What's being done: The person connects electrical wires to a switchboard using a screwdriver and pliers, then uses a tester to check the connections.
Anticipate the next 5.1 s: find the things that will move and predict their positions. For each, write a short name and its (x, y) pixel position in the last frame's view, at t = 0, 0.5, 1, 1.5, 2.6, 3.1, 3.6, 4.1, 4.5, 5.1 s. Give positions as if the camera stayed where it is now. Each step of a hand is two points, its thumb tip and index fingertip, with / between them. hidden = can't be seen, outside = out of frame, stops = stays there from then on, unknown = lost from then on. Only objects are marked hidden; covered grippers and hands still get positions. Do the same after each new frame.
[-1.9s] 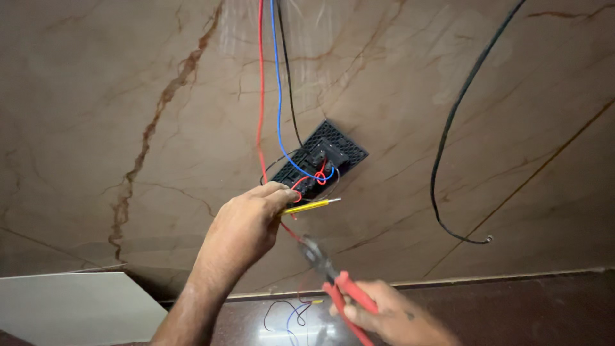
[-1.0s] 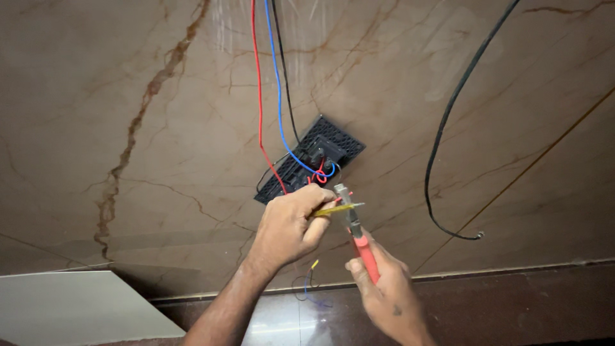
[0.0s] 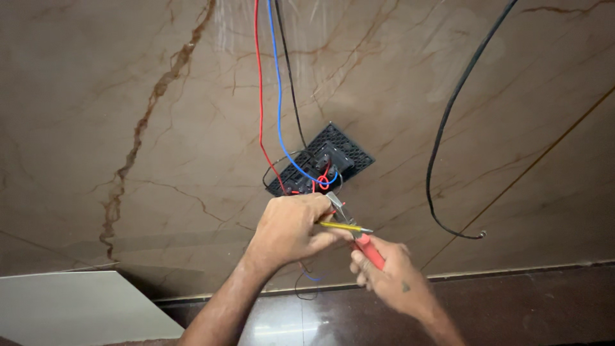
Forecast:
red-handled pliers: (357, 235) (359, 235) (354, 246) (356, 252) (322, 257) (336, 252) (364, 244) (347, 255) (343, 249) (350, 224)
yellow tester screwdriver: (342, 227) (337, 230) (334, 218) (299, 198) (310, 242) (321, 258) (307, 260) (320, 258) (323, 257) (340, 245)
long red wire: (261, 115) (261, 115) (261, 115) (261, 115) (258, 135) (274, 131) (264, 127) (275, 135) (277, 133) (275, 129)
short red jumper wire: (313, 187) (311, 193) (315, 186) (303, 199) stops
left hand: (344, 238)/(318, 224) (340, 219)/(324, 223) (340, 213)/(328, 209) (266, 191)/(281, 175) (285, 224)/(294, 210) (292, 236)/(297, 222) (288, 230)/(288, 222) (314, 230)/(311, 223) (315, 230)/(312, 224) (368, 248)/(312, 237)
right hand: (355, 253)/(354, 251) (360, 257)/(362, 258) (349, 267)/(335, 270) (346, 280)/(339, 277) (322, 299)/(313, 282) (327, 282)/(322, 273) (347, 271)/(339, 265) (340, 287)/(334, 258) (336, 273)/(334, 263) (361, 245)/(356, 221)

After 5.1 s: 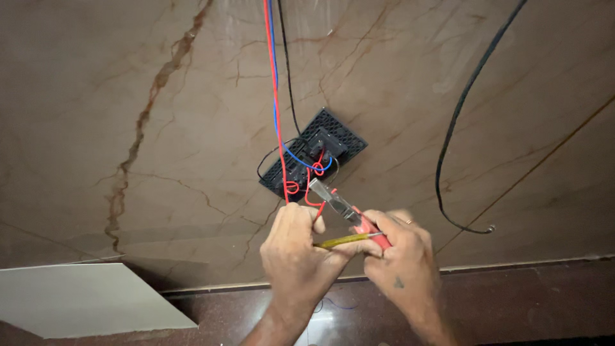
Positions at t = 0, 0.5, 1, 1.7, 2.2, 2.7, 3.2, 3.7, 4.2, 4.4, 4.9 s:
red-handled pliers: (356, 218) (362, 212) (357, 210) (390, 220) (387, 241) (393, 221) (385, 219) (386, 222) (388, 227) (390, 229) (397, 243)
yellow tester screwdriver: (346, 239) (351, 246) (349, 249) (312, 253) (300, 232) (294, 230) (298, 229) (299, 230) (301, 228) (303, 234) (314, 236)
long red wire: (278, 120) (283, 110) (284, 111) (249, 132) (262, 138) (265, 144) (269, 144) stops
left hand: (374, 243)/(317, 232) (373, 224)/(326, 230) (362, 229)/(325, 234) (299, 226)/(301, 206) (284, 233)/(301, 212) (283, 231)/(299, 215) (284, 230)/(302, 213) (284, 232)/(305, 215) (287, 230)/(305, 213) (299, 230)/(307, 212) (312, 224)/(324, 211)
right hand: (367, 240)/(362, 215) (374, 237)/(366, 203) (367, 235)/(361, 210) (377, 237)/(365, 241) (384, 281)/(378, 267) (435, 252)/(416, 191) (428, 240)/(413, 188) (436, 245)/(414, 191) (428, 240)/(415, 209) (425, 244)/(407, 220) (425, 269)/(411, 255)

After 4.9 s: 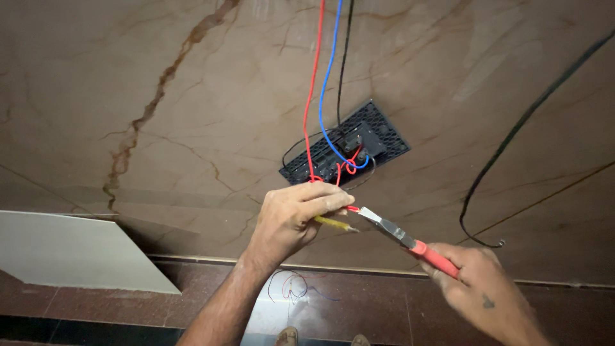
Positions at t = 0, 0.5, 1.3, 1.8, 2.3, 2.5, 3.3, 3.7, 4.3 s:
red-handled pliers: (408, 241) (403, 276) (414, 236) (413, 236) (399, 260) (399, 270) (411, 237) (401, 251) (417, 243)
yellow tester screwdriver: (334, 223) (336, 243) (335, 237) (331, 238) (337, 226) (337, 229) (338, 223) (339, 227) (338, 223)
long red wire: (306, 118) (312, 119) (308, 122) (313, 127) (324, 125) (322, 123) (320, 126) (325, 124) (326, 122)
left hand: (333, 210)/(350, 198) (335, 227)/(349, 214) (332, 217)/(345, 209) (328, 224)/(345, 214) (330, 214)/(347, 206) (338, 216)/(350, 209) (329, 214)/(343, 205) stops
right hand: (434, 272)/(420, 255) (419, 309)/(410, 316) (451, 264)/(449, 214) (451, 267)/(449, 214) (410, 281)/(410, 297) (412, 284)/(412, 315) (436, 258)/(434, 229) (402, 265)/(408, 280) (427, 282)/(415, 275)

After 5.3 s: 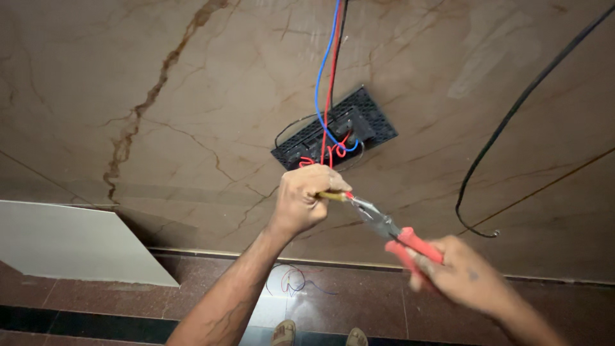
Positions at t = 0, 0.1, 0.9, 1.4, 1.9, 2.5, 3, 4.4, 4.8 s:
red-handled pliers: (396, 235) (389, 249) (408, 216) (392, 255) (411, 223) (416, 257) (414, 238) (405, 264) (422, 253)
yellow tester screwdriver: (332, 196) (333, 192) (338, 201) (339, 209) (344, 208) (343, 214) (348, 216) (346, 220) (345, 220)
long red wire: (327, 106) (329, 106) (330, 109) (329, 106) (331, 113) (334, 113) (334, 115) (337, 118) (332, 116)
short red jumper wire: (332, 161) (335, 159) (334, 165) (335, 167) (334, 167) (335, 169) (337, 171) (341, 173) (334, 172)
left hand: (322, 194)/(344, 186) (329, 190)/(347, 186) (326, 198)/(347, 190) (335, 202)/(348, 194) (333, 202)/(348, 196) (339, 204)/(351, 198) (341, 205)/(353, 199) (350, 207)/(358, 198) (341, 204)/(352, 196)
right hand: (412, 262)/(410, 264) (402, 268)/(396, 288) (444, 256)/(449, 196) (407, 282)/(387, 290) (447, 262)/(455, 207) (423, 288)/(411, 279) (446, 277)/(446, 234) (420, 289)/(399, 278) (428, 280)/(423, 242)

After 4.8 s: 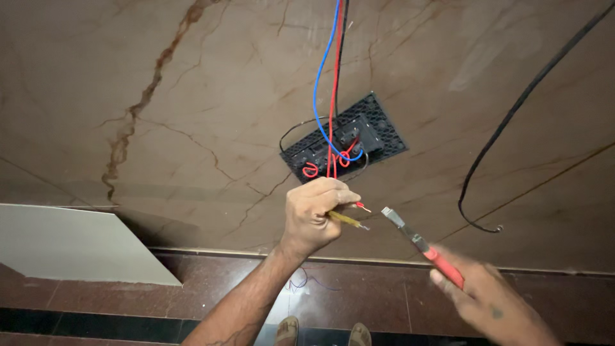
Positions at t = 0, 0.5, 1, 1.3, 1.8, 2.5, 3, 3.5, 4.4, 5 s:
red-handled pliers: (427, 250) (416, 227) (415, 225) (412, 229) (405, 248) (424, 228) (412, 230) (402, 263) (413, 235) (422, 260)
right hand: (433, 277)/(427, 239) (450, 264)/(455, 206) (448, 257)/(449, 220) (441, 258)/(441, 223) (408, 275)/(395, 265) (458, 265)/(460, 207) (449, 264)/(451, 214) (423, 297)/(401, 297) (447, 269)/(443, 234) (428, 288)/(423, 287)

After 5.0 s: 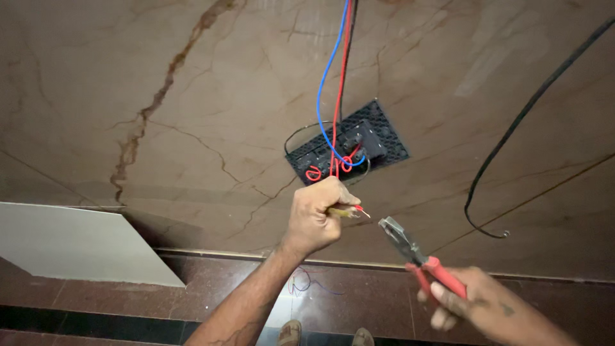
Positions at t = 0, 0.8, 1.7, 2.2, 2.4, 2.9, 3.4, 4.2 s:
red-handled pliers: (421, 261) (402, 266) (415, 241) (413, 258) (422, 236) (413, 239) (414, 253) (402, 265)
yellow tester screwdriver: (343, 212) (352, 224) (354, 216) (352, 217) (354, 213) (352, 214) (351, 217) (357, 217)
right hand: (428, 289)/(422, 288) (413, 279)/(392, 285) (439, 269)/(436, 252) (418, 277)/(411, 289) (433, 265)/(431, 228) (439, 261)/(436, 241) (417, 275)/(407, 270) (420, 280)/(402, 298)

